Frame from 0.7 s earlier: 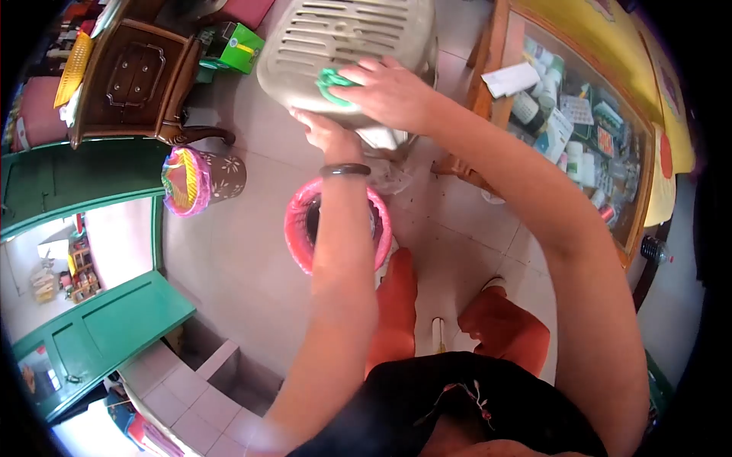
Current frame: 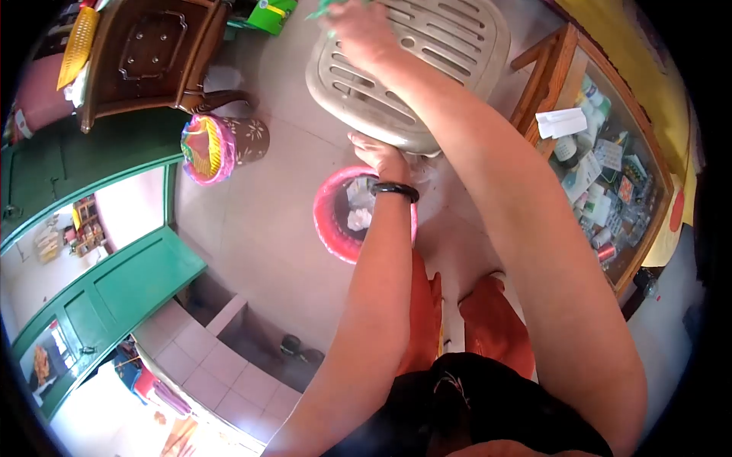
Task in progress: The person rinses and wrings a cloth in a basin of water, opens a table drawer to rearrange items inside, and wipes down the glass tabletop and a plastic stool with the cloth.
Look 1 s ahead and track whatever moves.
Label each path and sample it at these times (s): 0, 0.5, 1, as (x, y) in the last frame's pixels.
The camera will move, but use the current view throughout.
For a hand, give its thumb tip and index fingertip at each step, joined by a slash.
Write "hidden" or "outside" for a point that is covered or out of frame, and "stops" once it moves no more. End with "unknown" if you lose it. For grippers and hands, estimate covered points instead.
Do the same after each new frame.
green cloth: (327, 8) (439, 7) (519, 68)
right hand: (349, 36)/(333, 23) (449, 12)/(442, 0) (516, 89)/(514, 87)

